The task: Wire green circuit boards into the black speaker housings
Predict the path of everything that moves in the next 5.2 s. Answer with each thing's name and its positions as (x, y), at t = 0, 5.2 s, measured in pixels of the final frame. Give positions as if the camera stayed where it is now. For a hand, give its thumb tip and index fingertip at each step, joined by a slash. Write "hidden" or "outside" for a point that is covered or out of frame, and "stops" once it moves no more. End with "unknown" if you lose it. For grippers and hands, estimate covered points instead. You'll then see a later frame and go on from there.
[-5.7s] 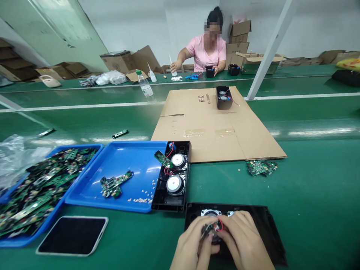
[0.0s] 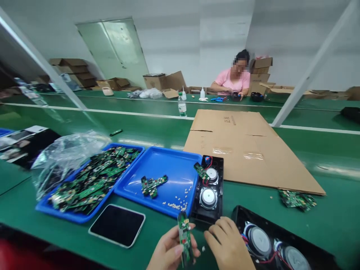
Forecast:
left hand: (186, 246)/(193, 226) (282, 236)/(264, 228)
right hand: (209, 234)/(203, 237) (285, 258)/(287, 268)

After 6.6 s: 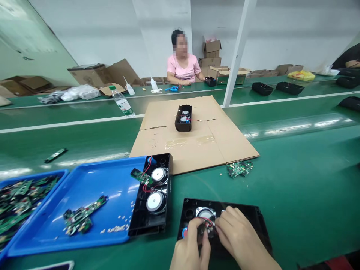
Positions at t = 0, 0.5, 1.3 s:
left hand: (203, 232)/(206, 221) (204, 236)/(210, 225) (203, 246)/(213, 236)
right hand: (220, 219)/(220, 234) (221, 221)/(221, 235) (221, 229)/(214, 222)

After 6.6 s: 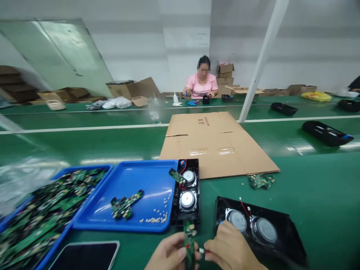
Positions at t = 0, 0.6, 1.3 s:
right hand: (206, 249)/(202, 255) (200, 243)/(198, 249) (201, 236)/(200, 250)

